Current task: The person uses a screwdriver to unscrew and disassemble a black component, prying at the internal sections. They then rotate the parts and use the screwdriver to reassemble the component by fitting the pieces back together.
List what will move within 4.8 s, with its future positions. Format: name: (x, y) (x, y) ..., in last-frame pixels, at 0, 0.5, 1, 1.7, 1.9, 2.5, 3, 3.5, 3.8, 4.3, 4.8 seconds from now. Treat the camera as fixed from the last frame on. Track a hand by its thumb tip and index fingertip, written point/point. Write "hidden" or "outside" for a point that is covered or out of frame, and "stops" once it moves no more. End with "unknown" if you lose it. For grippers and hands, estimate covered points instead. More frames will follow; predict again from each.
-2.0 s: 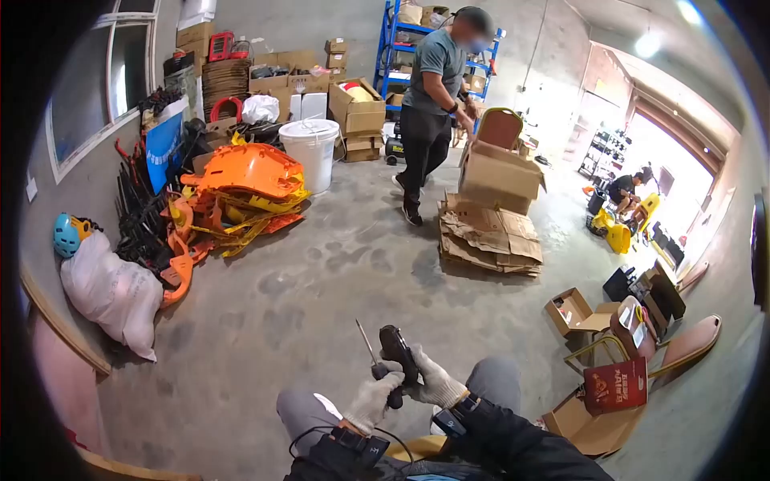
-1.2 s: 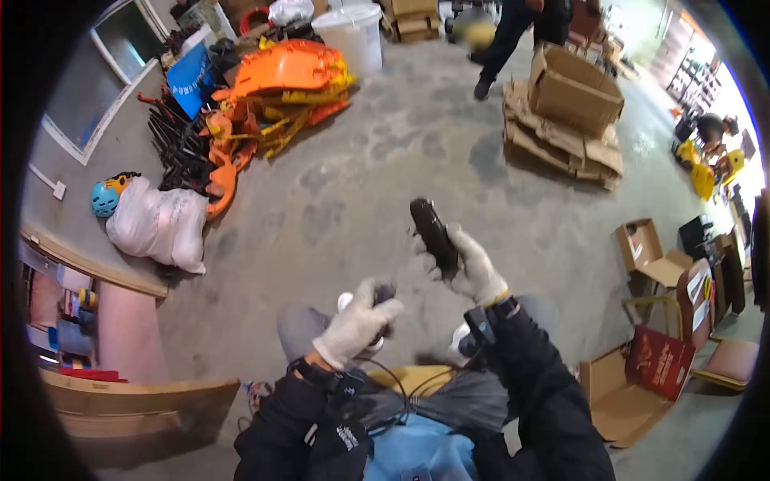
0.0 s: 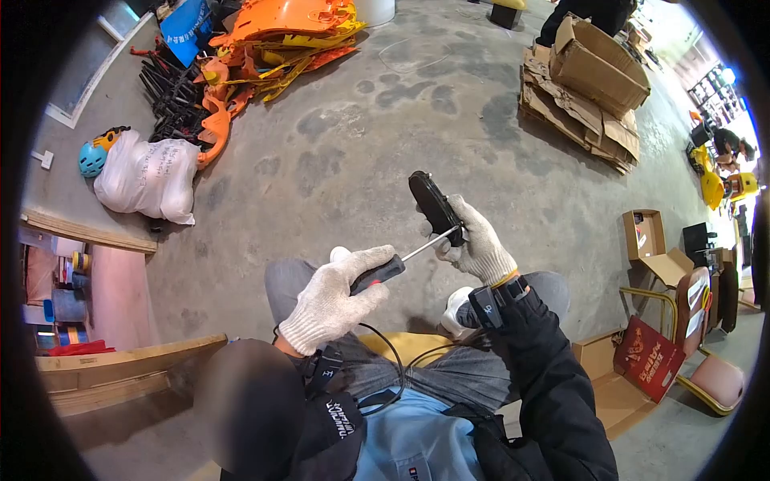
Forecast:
screwdriver with black and red handle: (392, 266) (393, 265) (393, 261) (396, 257) (394, 262) (396, 246) stops
left hand: (380, 294)/(379, 257) (381, 290)/(381, 253) (377, 286)/(379, 252) (386, 278)/(383, 250) (385, 280)/(381, 258) (367, 260)/(364, 242) (362, 263)/(356, 243) (366, 271)/(352, 224) (363, 264)/(356, 240) (367, 269)/(356, 233) (369, 271)/(362, 248)
right hand: (456, 196)/(427, 206) (455, 196)/(430, 210) (455, 198)/(434, 208) (454, 198)/(435, 224) (453, 197)/(439, 218) (464, 193)/(449, 213) (466, 191)/(454, 212) (463, 194)/(450, 213) stops

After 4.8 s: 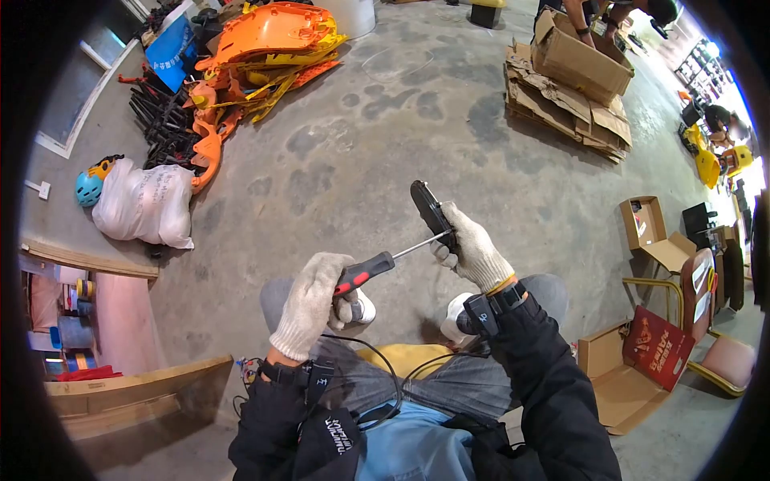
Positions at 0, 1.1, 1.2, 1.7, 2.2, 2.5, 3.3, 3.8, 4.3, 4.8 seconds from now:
screwdriver with black and red handle: (381, 262) (381, 270) (381, 270) (382, 273) (383, 276) (383, 278) (382, 276) (377, 281) (403, 231) (424, 240)
black oblong plastic component: (434, 216) (433, 220) (434, 220) (433, 220) (432, 222) (432, 221) (430, 222) (430, 222) (403, 229) (411, 223)
left hand: (353, 288)/(347, 265) (357, 273)/(356, 266) (362, 280)/(359, 264) (372, 292)/(371, 273) (366, 279)/(375, 271) (380, 299)/(370, 269) (378, 292)/(369, 276) (372, 290)/(377, 289) (416, 248)/(409, 239) (424, 249)/(423, 232)
right hand: (449, 201)/(435, 228) (445, 205)/(434, 232) (445, 205)/(433, 232) (444, 206)/(434, 232) (443, 205)/(432, 233) (442, 207)/(432, 234) (442, 209)/(433, 235) (441, 208)/(430, 231) (417, 219)/(398, 238) (428, 223)/(413, 237)

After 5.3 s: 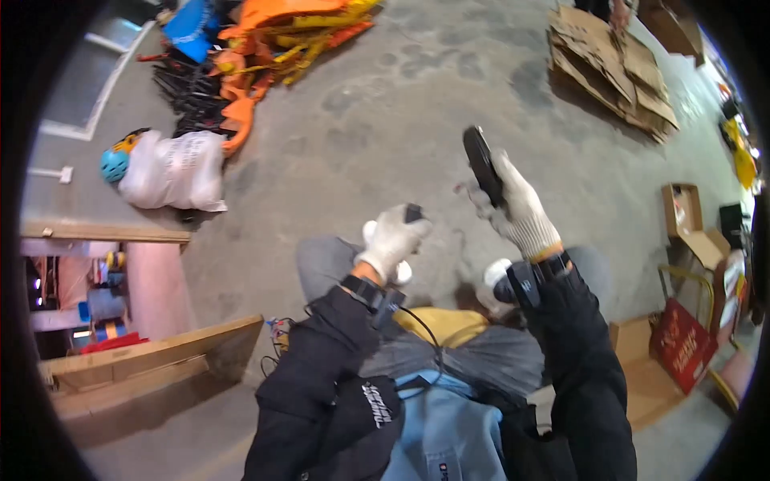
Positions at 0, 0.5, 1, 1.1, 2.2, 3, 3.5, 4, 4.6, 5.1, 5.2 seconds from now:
screwdriver with black and red handle: (414, 213) (427, 220) (411, 210) (403, 205) (407, 229) (412, 225) (412, 217) (407, 226) (411, 211) (408, 214) (411, 218)
black oblong plastic component: (484, 166) (489, 166) (487, 166) (485, 167) (469, 178) (467, 179) (466, 180) (469, 175) stops
left hand: (428, 224)/(423, 225) (439, 233)/(429, 239) (428, 216)/(424, 223) (419, 214)/(415, 218) (405, 265)/(389, 224) (404, 263)/(394, 222) (385, 252)/(401, 218) (391, 264)/(395, 231) (385, 244)/(376, 209) (374, 239)/(368, 222) (374, 236)/(377, 226)
right hand: (497, 154)/(477, 165) (502, 155)/(485, 159) (501, 154)/(478, 163) (502, 154)/(480, 161) (491, 165)/(464, 179) (488, 165)/(461, 181) (487, 165)/(458, 179) (490, 164)/(467, 184) stops

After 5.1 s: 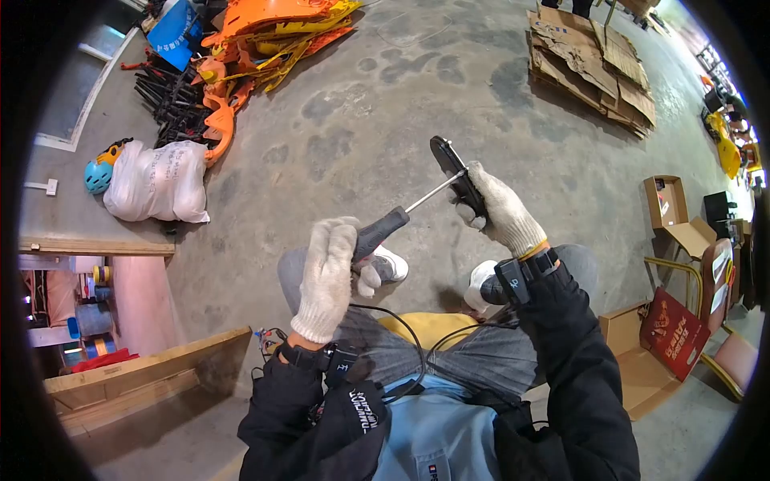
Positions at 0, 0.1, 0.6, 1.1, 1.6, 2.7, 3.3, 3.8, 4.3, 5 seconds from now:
screwdriver with black and red handle: (396, 218) (399, 221) (402, 226) (392, 229) (397, 224) (395, 227) (397, 227) (396, 227) (396, 232) (401, 241)
left hand: (363, 244)/(356, 227) (363, 240)/(365, 231) (376, 258)/(367, 228) (354, 235)/(362, 234) (366, 244)/(358, 224) (362, 238)/(371, 233) (379, 252)/(373, 236) (361, 229)/(374, 237) (373, 241)/(379, 234) (386, 260)/(393, 247)

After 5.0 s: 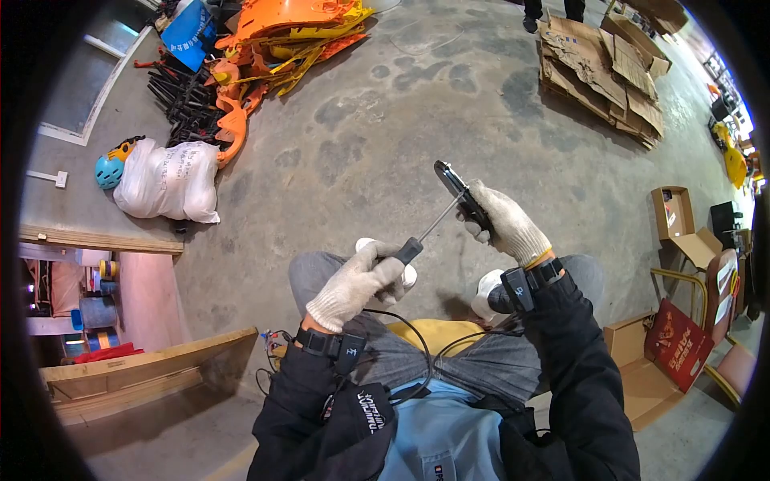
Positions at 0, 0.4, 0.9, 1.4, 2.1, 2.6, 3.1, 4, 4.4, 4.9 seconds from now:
screwdriver with black and red handle: (411, 248) (410, 247) (410, 245) (411, 246) (414, 252) (417, 252) (418, 257) (341, 249) stops
black oblong plastic component: (463, 196) (463, 197) (462, 197) (462, 197) (486, 166) (491, 169) (491, 171) (484, 200) (491, 207) (482, 236)
left hand: (397, 266)/(403, 254) (397, 266)/(396, 252) (403, 263)/(404, 259) (403, 264)/(405, 262) (408, 270)/(409, 268) (410, 268)/(408, 269) (417, 272)/(413, 277) (336, 257)/(345, 256) (336, 264)/(346, 264) (334, 256)/(349, 253)
right hand: (474, 182)/(463, 203) (474, 183)/(463, 203) (473, 182)/(463, 203) (474, 181)/(461, 208) (474, 196)/(470, 177) (471, 198)/(468, 179) (467, 199)/(467, 185) (466, 220)/(471, 216) (480, 229)/(482, 238) (469, 250)/(470, 253)

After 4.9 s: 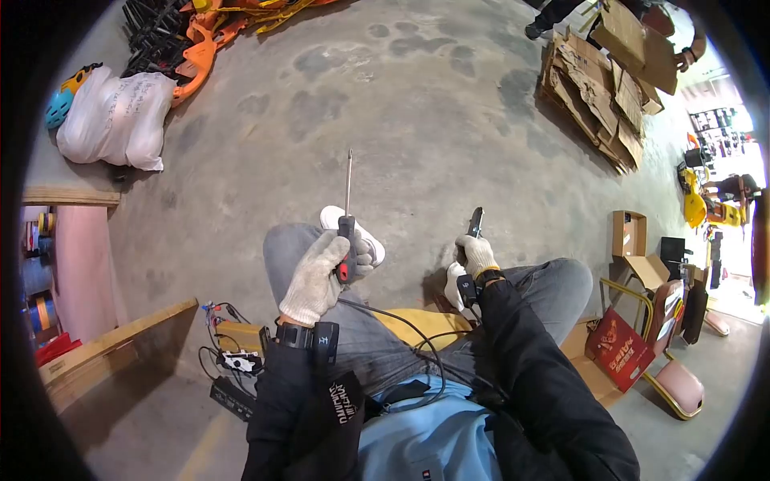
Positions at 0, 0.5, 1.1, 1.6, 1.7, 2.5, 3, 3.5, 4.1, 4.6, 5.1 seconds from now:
screwdriver with black and red handle: (346, 224) (345, 223) (346, 226) (345, 233) (345, 233) (447, 251) (436, 258) (430, 261) (448, 252) (416, 212) (398, 220)
black oblong plastic component: (474, 227) (468, 220) (475, 213) (535, 191) (546, 195) (558, 199) (555, 198) (558, 199) (549, 212) (481, 243) (434, 271)
left hand: (340, 238)/(355, 234) (339, 236)/(354, 235) (340, 239)/(354, 236) (340, 244)/(351, 244) (340, 243)/(351, 242) (441, 263)/(446, 260) (429, 272)/(437, 268) (426, 271)/(429, 265) (446, 275)/(443, 261) (434, 240)/(430, 218) (420, 247)/(415, 233)
right hand: (457, 239)/(459, 242) (451, 230)/(453, 233) (469, 206)/(466, 222) (556, 177)/(522, 186) (566, 188)/(530, 187) (579, 192)/(544, 197) (574, 190)/(541, 196) (578, 190)/(548, 196) (573, 196)/(534, 208) (500, 226)/(463, 244) (447, 256)/(423, 269)

